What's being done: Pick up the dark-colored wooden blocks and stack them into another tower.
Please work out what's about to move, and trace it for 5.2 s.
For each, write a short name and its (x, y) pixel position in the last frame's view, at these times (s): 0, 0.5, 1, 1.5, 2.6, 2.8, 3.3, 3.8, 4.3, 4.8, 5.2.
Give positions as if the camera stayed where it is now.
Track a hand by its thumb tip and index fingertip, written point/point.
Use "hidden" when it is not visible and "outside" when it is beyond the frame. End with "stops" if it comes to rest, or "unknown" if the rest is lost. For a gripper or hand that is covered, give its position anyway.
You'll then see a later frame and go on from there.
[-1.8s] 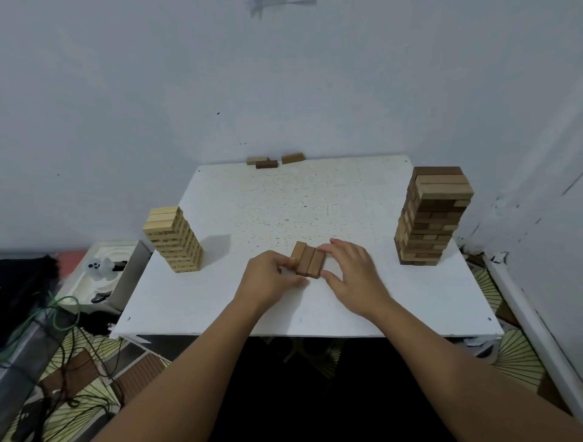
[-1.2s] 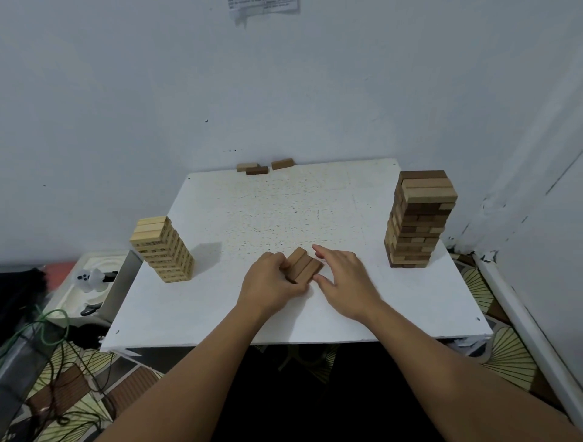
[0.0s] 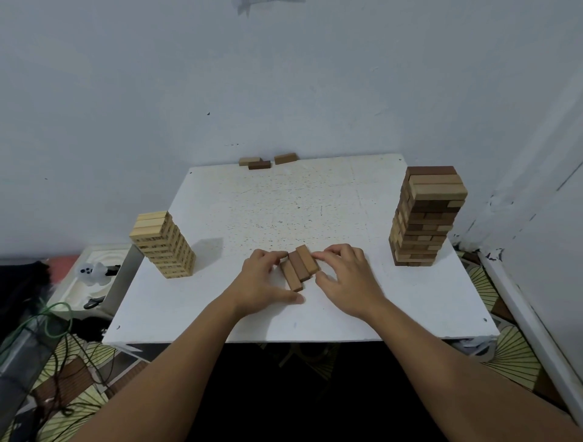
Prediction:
row of three brown wooden blocks: (299, 267) (300, 267) (300, 270) (282, 228) (443, 163) (441, 168) stops
left hand: (304, 297)/(288, 253) (299, 290)/(290, 253) (300, 289)/(293, 255) (280, 251)/(275, 213) (437, 182)/(434, 144) (437, 184)/(431, 150) (436, 197)/(425, 148) (429, 192)/(418, 163) (420, 192)/(393, 139) (279, 194)/(273, 187) (263, 214)/(254, 205)
right hand: (319, 272)/(314, 253) (314, 283)/(314, 246) (310, 286)/(299, 251) (291, 245)/(280, 210) (452, 180)/(443, 141) (451, 182)/(440, 146) (450, 188)/(439, 144) (450, 193)/(440, 154) (456, 138)/(448, 113) (330, 147)/(321, 130) (293, 222)/(295, 202)

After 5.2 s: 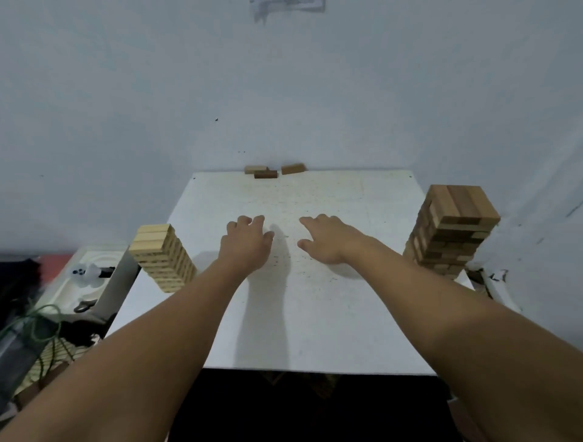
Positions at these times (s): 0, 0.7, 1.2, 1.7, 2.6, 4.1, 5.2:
tan wooden block: (256, 169) (263, 167) (264, 170) (279, 192) (304, 281) (302, 291) (302, 287)
dark brown wooden block: (266, 174) (268, 174) (269, 176) (284, 198) (312, 287) (312, 294) (304, 296)
medium brown wooden block: (293, 169) (289, 168) (290, 177) (298, 209) (320, 299) (323, 300) (308, 309)
left hand: (269, 229)/(260, 218) (262, 173)/(261, 165) (264, 175)/(258, 172) (282, 203)/(275, 202) (310, 297)/(306, 297) (328, 319)/(301, 286) (298, 326)/(281, 283)
right hand: (301, 240)/(304, 218) (292, 186)/(288, 164) (292, 176)/(293, 172) (294, 194)/(300, 194) (324, 282)/(327, 278) (335, 302)/(326, 282) (322, 314)/(331, 263)

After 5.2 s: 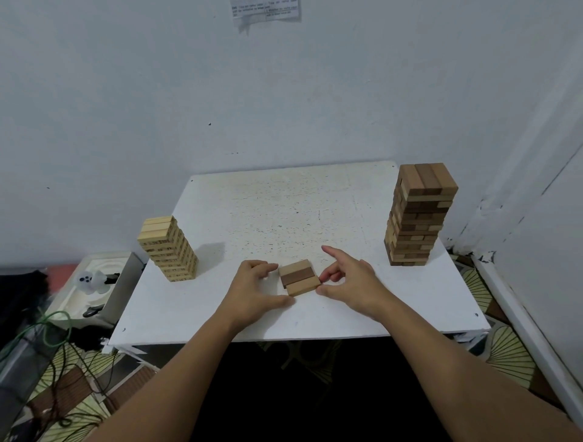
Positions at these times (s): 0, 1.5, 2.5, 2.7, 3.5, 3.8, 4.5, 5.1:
tan wooden block: (295, 267) (295, 267) (296, 266) (297, 267) (299, 179) (348, 152) (435, 157) (432, 158)
dark brown wooden block: (298, 276) (296, 276) (298, 275) (299, 275) (300, 190) (350, 165) (436, 166) (433, 167)
medium brown wooden block: (302, 286) (301, 285) (301, 285) (301, 285) (302, 204) (352, 178) (439, 177) (435, 177)
left hand: (294, 301)/(277, 266) (291, 301)/(276, 284) (293, 298)/(281, 264) (294, 297)/(283, 265) (290, 214)/(280, 176) (335, 190)/(326, 151) (421, 183)/(412, 153) (416, 182)/(407, 155)
right hand: (315, 289)/(321, 245) (311, 292)/(318, 275) (311, 288)/(304, 252) (311, 289)/(304, 256) (317, 210)/(309, 175) (368, 183)/(357, 146) (453, 184)/(443, 149) (447, 185)/(437, 155)

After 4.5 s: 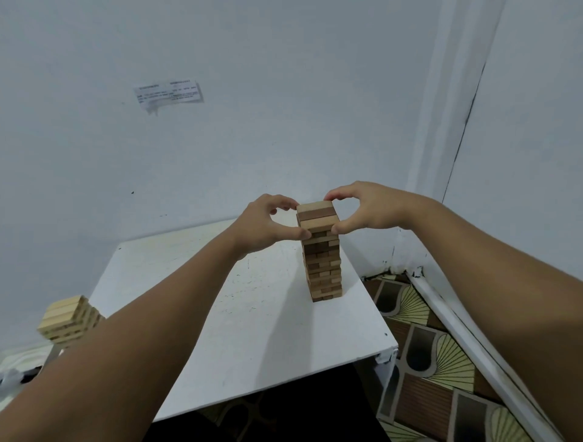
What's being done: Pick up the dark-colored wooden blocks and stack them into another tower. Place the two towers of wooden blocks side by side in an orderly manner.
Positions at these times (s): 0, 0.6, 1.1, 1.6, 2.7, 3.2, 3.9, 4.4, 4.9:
light wooden block tower: (70, 321) (70, 321) (70, 321) (70, 321) (70, 321) (70, 321) (74, 330) (72, 330) (88, 327)
left hand: (308, 230)/(300, 204) (305, 229)/(298, 206) (307, 229)/(298, 207) (258, 202)/(252, 194) outside/(29, 324) (81, 374)/(71, 336) (89, 369)/(97, 336) (91, 363)/(97, 336) (110, 359)/(105, 340)
right hand: (332, 227)/(323, 198) (329, 228)/(320, 203) (329, 230)/(321, 202) (304, 173)/(298, 164) (115, 302)/(124, 297) (108, 364)/(118, 319) (95, 361)/(108, 331) (91, 361)/(103, 335) (99, 360)/(109, 332)

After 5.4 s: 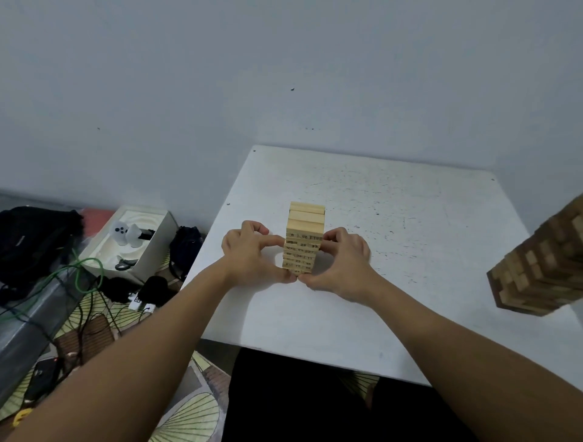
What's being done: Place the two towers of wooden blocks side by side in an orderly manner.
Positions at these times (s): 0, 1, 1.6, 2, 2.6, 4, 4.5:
light wooden block tower: (303, 239) (333, 243) (339, 246) (338, 245) (337, 244) (330, 243) (330, 243)
left hand: (299, 273)/(293, 246) (284, 226)/(283, 203) (303, 188)/(323, 198) (311, 188)/(326, 197) (307, 191)/(325, 198) (283, 239)/(297, 225) (319, 287)/(318, 242)
right hand: (296, 274)/(314, 252) (386, 222)/(371, 200) (375, 209)/(335, 236) (367, 208)/(332, 223) (369, 205)/(334, 217) (381, 237)/(375, 216) (334, 286)/(337, 251)

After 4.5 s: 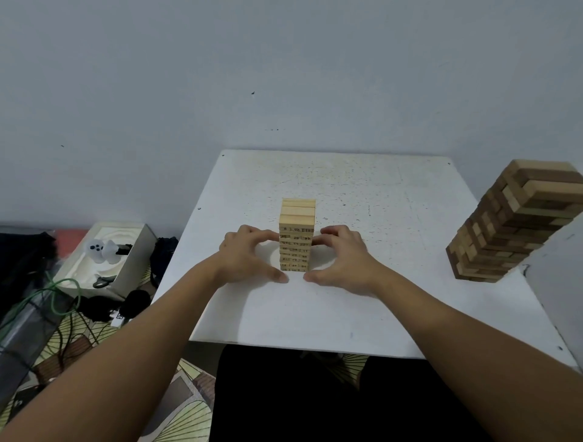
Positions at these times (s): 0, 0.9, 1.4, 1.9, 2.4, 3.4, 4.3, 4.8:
left hand: (290, 278)/(286, 236) (234, 212)/(253, 212) (256, 201)/(299, 207) (259, 202)/(307, 215) (260, 200)/(308, 214) (249, 181)/(279, 186) (258, 248)/(264, 223) (292, 280)/(286, 235)
right hand: (303, 275)/(304, 242) (343, 220)/(333, 209) (336, 208)/(296, 207) (329, 220)/(290, 221) (324, 221)/(283, 222) (327, 199)/(307, 192) (314, 242)/(328, 210) (305, 279)/(305, 236)

